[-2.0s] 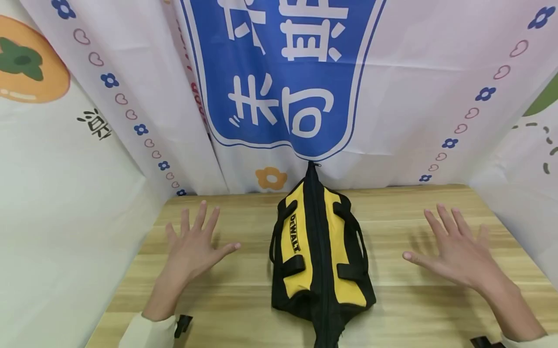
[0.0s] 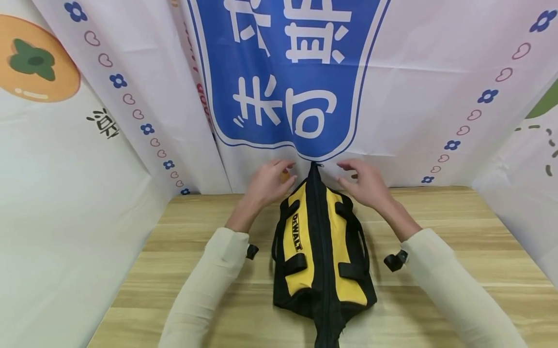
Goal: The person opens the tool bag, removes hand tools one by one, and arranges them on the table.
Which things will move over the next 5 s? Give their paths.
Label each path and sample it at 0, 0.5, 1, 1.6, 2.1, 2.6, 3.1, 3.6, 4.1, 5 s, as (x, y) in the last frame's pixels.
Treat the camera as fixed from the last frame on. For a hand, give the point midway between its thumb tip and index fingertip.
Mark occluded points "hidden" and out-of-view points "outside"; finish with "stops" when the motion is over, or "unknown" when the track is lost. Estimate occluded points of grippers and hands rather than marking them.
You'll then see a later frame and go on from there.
left hand: (288, 172) (298, 167) (304, 167) (305, 166) (306, 166) (305, 168) (303, 166) stops
right hand: (329, 171) (317, 167) (313, 165) (312, 167) (313, 168) (313, 168) (313, 174) (316, 202) (322, 237) (328, 303)

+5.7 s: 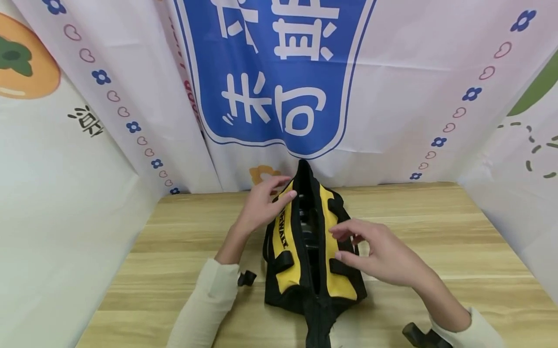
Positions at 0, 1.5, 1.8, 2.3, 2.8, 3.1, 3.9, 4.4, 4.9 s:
left hand: (286, 185) (282, 217) (267, 219) (243, 220) (234, 219) (240, 219) (259, 214) stops
right hand: (324, 244) (324, 222) (336, 223) (362, 223) (374, 222) (368, 221) (348, 219) (340, 209) (305, 206)

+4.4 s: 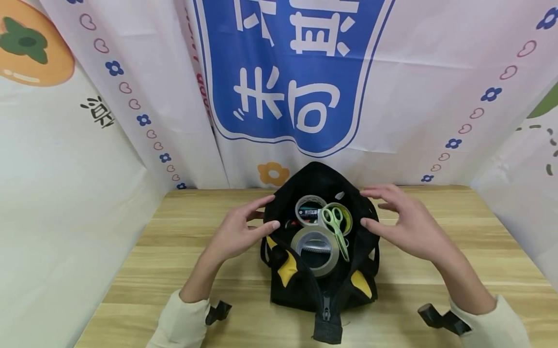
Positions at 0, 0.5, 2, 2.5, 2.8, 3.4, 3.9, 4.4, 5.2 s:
wide clear packing tape roll: (315, 250) (315, 250) (315, 250) (316, 247) (316, 248) (314, 224) (337, 192) (380, 180) (406, 190)
right hand: (353, 208) (317, 204) (301, 226) (303, 230) (303, 228) (312, 203) (343, 173) (392, 164) (419, 182)

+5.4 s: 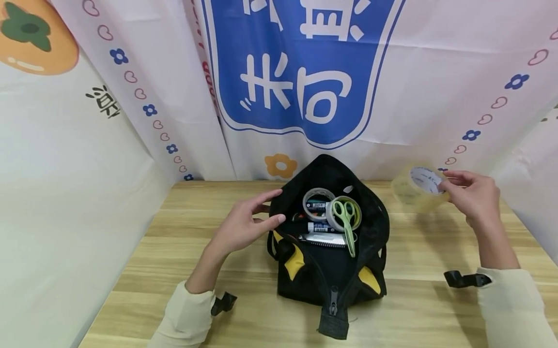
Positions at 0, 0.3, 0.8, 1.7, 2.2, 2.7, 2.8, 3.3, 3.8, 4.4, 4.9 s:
wide clear packing tape roll: (419, 188) (415, 194) (413, 201) (408, 205) stops
white tape roll with yellow core: (344, 214) (344, 214) (344, 214) (344, 214) (344, 214) (344, 214) (344, 214) (344, 214) (338, 217) (325, 219) (335, 219)
light green scissors: (347, 223) (347, 223) (347, 223) (347, 223) (347, 223) (347, 223) (347, 223) (347, 223) (345, 232) (320, 264) (320, 264)
right hand: (432, 180) (426, 182) (420, 190) (411, 179) (378, 170) (347, 174) (340, 177) (315, 197) (309, 209) (296, 219) (307, 212)

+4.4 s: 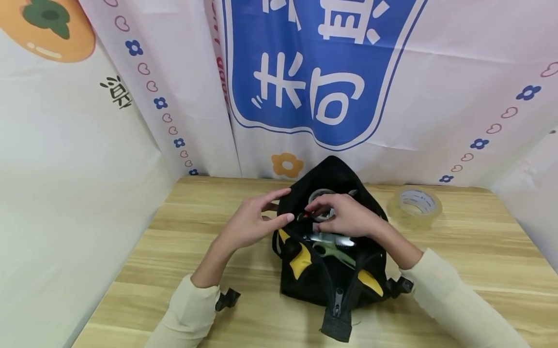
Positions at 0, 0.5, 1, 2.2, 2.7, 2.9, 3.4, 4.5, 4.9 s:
white tape roll with yellow core: (332, 219) (342, 220) (337, 221) (319, 231) (331, 212) (346, 202) (397, 190) (458, 195) (460, 197)
right hand: (304, 218) (315, 212) (311, 214) (310, 216) (329, 196) (344, 188) (396, 178) (463, 194) (464, 196)

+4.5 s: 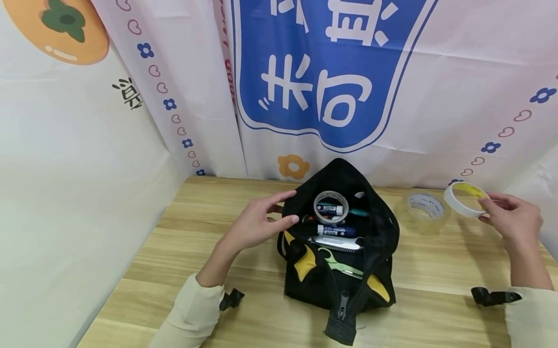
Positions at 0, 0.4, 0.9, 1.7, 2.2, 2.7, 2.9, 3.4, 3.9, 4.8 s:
white tape roll with yellow core: (467, 199) (470, 201) (456, 205) stops
right hand: (473, 198) (474, 201) (458, 204) (461, 192) (419, 176) (389, 167) (379, 168) (349, 178) (326, 196) (311, 213)

